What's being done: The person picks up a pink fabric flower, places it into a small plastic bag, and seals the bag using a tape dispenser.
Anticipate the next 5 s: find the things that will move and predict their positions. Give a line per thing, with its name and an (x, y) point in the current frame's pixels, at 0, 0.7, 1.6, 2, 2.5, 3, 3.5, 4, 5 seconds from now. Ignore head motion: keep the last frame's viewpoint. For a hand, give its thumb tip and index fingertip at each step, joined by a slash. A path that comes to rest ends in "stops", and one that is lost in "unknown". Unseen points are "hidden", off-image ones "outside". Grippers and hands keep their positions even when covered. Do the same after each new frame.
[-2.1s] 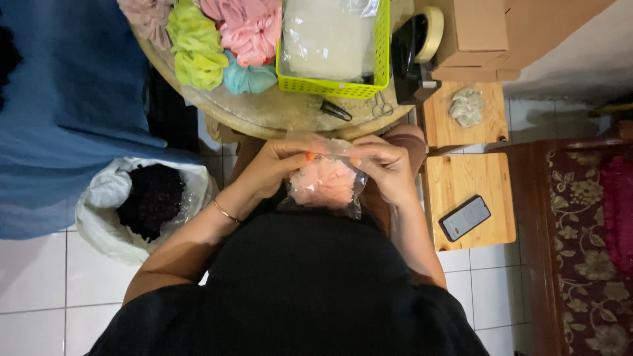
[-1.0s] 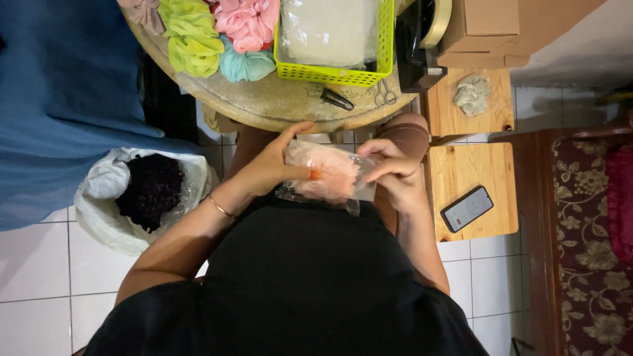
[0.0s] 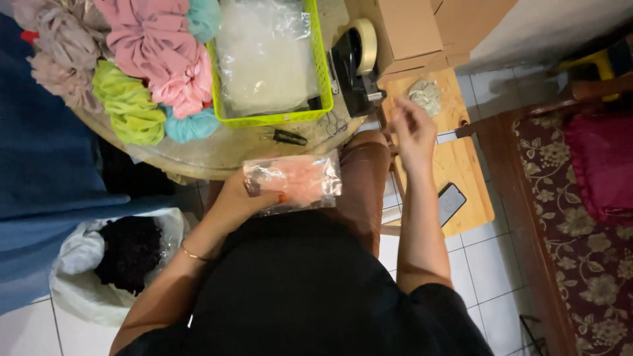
light pink scrunchie in clear plastic bag: (294, 180) (290, 156) (294, 158) (294, 160) (290, 143) (300, 113) (302, 116) (303, 117) (309, 146)
left hand: (287, 202)/(278, 161) (288, 179)/(273, 137) (292, 183)/(281, 148) (294, 182)/(283, 148) (294, 164)/(278, 148) (302, 140)/(282, 110) (304, 147)/(283, 107) (308, 152)/(295, 122) (270, 136)/(284, 141)
right hand: (392, 114)/(391, 104) (385, 86)/(384, 88) (395, 95)/(391, 106) (382, 103)/(384, 110) (379, 120)/(383, 120) (333, 157)/(343, 120) (323, 146)/(343, 109) (321, 139)/(362, 94) (342, 121)/(342, 120)

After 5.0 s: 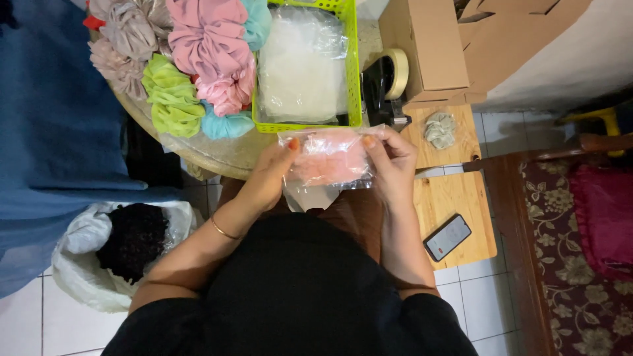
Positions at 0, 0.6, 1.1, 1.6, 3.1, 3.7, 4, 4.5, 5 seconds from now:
light pink scrunchie in clear plastic bag: (329, 159) (325, 154) (331, 141) (305, 134) (299, 155) stops
left hand: (294, 146)/(305, 152) (279, 130)/(291, 126) (276, 111)/(281, 103) (264, 102)/(303, 86) (292, 120)/(327, 115) (291, 117)/(332, 110) (292, 120)/(329, 114) (294, 123)/(329, 119) (291, 125)/(324, 121)
right hand: (363, 139)/(363, 139) (369, 132)/(367, 131) (367, 137)/(369, 136) (305, 197)/(313, 174) (279, 175)/(298, 102) (277, 174)/(296, 101) stops

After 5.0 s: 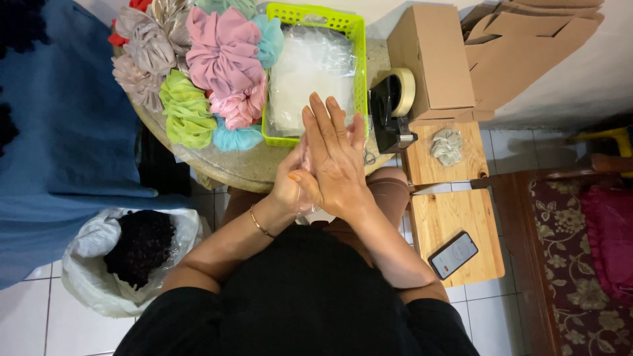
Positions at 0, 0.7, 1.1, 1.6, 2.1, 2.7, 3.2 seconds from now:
light pink scrunchie in clear plastic bag: (307, 160) (306, 158) (308, 156) (320, 151) (338, 141) (364, 170) (429, 172)
left hand: (302, 132)/(335, 129) (300, 131)/(331, 130) (301, 130)/(331, 130) (307, 118)/(338, 118) (307, 113)/(343, 104) (365, 186)/(356, 138) (343, 194)/(350, 175)
right hand: (287, 177)/(306, 107) (285, 175)/(304, 104) (286, 171)/(305, 100) (317, 159)/(325, 104) (368, 160)/(381, 129) (368, 184)/(378, 168) (437, 177)/(443, 174)

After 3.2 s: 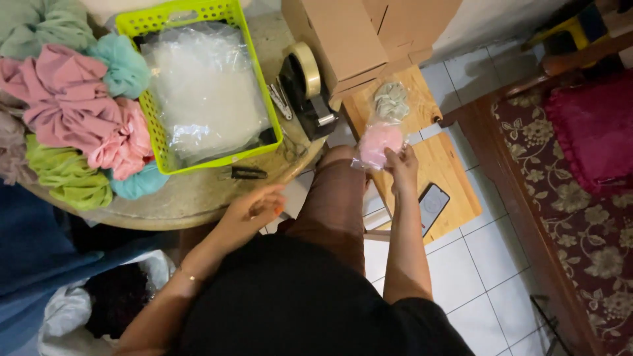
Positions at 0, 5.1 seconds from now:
light pink scrunchie in clear plastic bag: (380, 144) (369, 114)
right hand: (388, 148)/(395, 142) (261, 222)/(254, 216)

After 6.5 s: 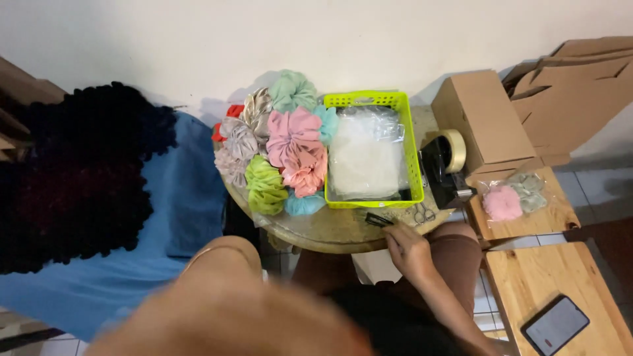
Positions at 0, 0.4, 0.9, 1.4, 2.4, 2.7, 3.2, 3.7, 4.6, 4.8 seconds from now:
large dusty pink scrunchie: (294, 136) (294, 136) (294, 136) (277, 148) (313, 262) (313, 330) outside outside outside outside
black thread snips: (379, 221) (379, 221) (352, 236) (339, 184) hidden hidden hidden hidden outside outside
right hand: (385, 235)/(381, 230) (371, 232)/(366, 220) (375, 226)/(369, 221) (350, 163)/(358, 152) (322, 267)/(317, 264) (391, 288)/(376, 278) (393, 320)/(368, 289) (386, 314)/(371, 300) (376, 325)/(376, 297) (369, 339)/(362, 314)

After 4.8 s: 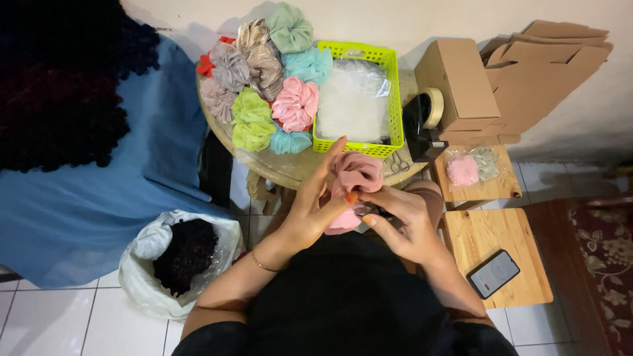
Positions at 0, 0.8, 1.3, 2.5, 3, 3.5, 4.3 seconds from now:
large dusty pink scrunchie: (354, 186) (347, 172) (350, 182) (354, 186) (355, 184) (353, 177) (355, 192)
black thread snips: (370, 210) (394, 202) (376, 205) (379, 209) (371, 191) (372, 203) hidden
right hand: (364, 213)/(359, 195) (384, 205)/(371, 184) (379, 208)/(366, 189) (380, 211)/(367, 195) (375, 198)/(372, 187) (370, 206)/(363, 192) (380, 199)/(369, 186)

